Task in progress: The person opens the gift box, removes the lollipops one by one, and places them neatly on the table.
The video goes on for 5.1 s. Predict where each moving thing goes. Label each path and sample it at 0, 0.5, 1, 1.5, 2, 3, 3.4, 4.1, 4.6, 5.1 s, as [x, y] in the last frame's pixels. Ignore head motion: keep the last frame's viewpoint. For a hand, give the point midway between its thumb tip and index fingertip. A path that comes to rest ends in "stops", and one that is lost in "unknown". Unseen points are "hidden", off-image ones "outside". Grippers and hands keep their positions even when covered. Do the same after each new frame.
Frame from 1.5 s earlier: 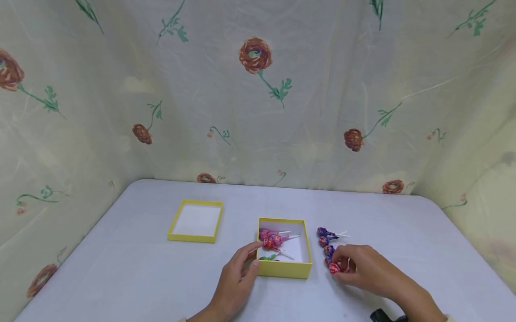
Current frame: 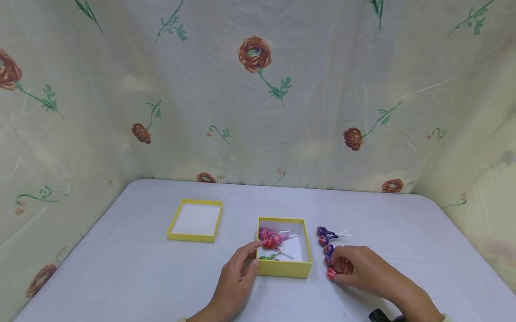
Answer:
right hand: [332, 266] [331, 266] [334, 256] [314, 241] [289, 233] [272, 236] [271, 237] [271, 240] stops

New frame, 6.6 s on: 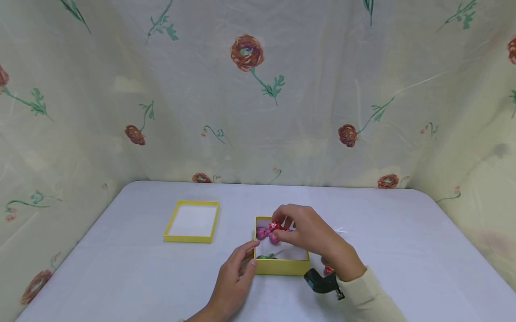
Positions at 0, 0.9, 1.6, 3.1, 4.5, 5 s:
red lollipop: [277, 226] [319, 225] [340, 225] [350, 230] stops
right hand: [278, 224] [317, 223] [336, 222] [347, 226] [348, 225] [343, 219]

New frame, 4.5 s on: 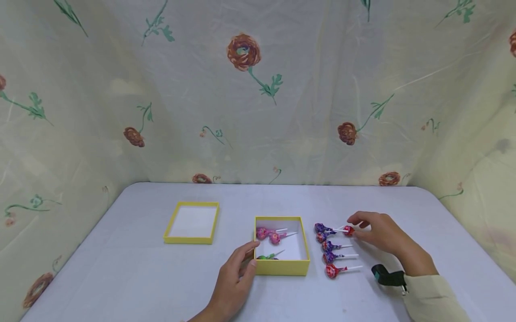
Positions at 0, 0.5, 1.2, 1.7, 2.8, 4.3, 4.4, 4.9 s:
right hand: [349, 224] [344, 218] [316, 222] [284, 226] [268, 248] stops

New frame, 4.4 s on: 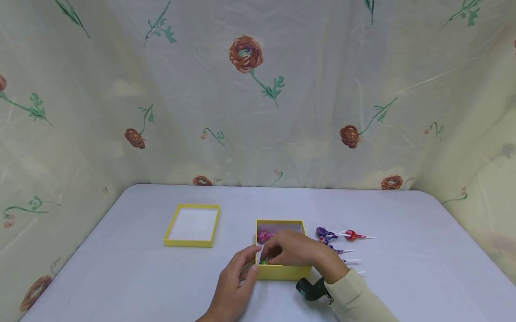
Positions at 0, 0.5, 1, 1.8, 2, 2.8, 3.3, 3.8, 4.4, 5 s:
green lollipop: [264, 262] [265, 261] [267, 259] [270, 248] [270, 247] [283, 239] [299, 238] [319, 236] [341, 237] [353, 235]
right hand: [270, 256] [270, 254] [271, 252] [271, 243] [271, 242] [283, 235] [298, 234] [316, 233] [337, 232] [346, 231]

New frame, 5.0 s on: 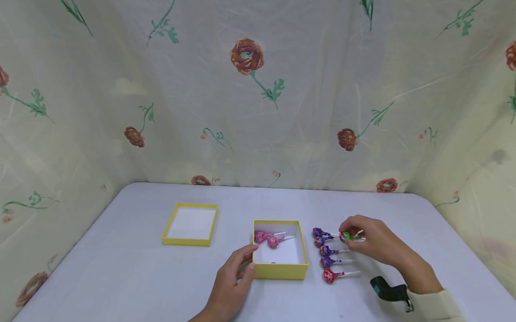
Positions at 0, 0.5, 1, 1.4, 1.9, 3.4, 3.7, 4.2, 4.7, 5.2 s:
green lollipop: [348, 236] [354, 238] [355, 241] [356, 244] [355, 246] hidden hidden [358, 247] stops
right hand: [342, 232] [347, 234] [349, 237] [350, 240] [350, 240] [326, 230] [309, 228] [284, 234] [270, 246] [267, 252]

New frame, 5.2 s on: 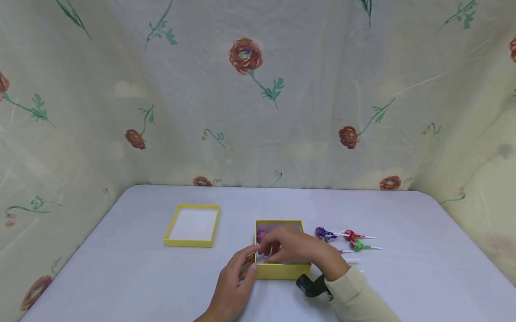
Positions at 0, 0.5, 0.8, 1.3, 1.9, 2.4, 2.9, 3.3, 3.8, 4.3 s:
dark purple lollipop: hidden hidden hidden hidden [271, 261] [271, 259] [270, 251] [274, 240] [281, 235] [297, 233]
right hand: [270, 253] [272, 256] [272, 257] [274, 258] [271, 255] [272, 254] [270, 245] [272, 237] [278, 232] [293, 231]

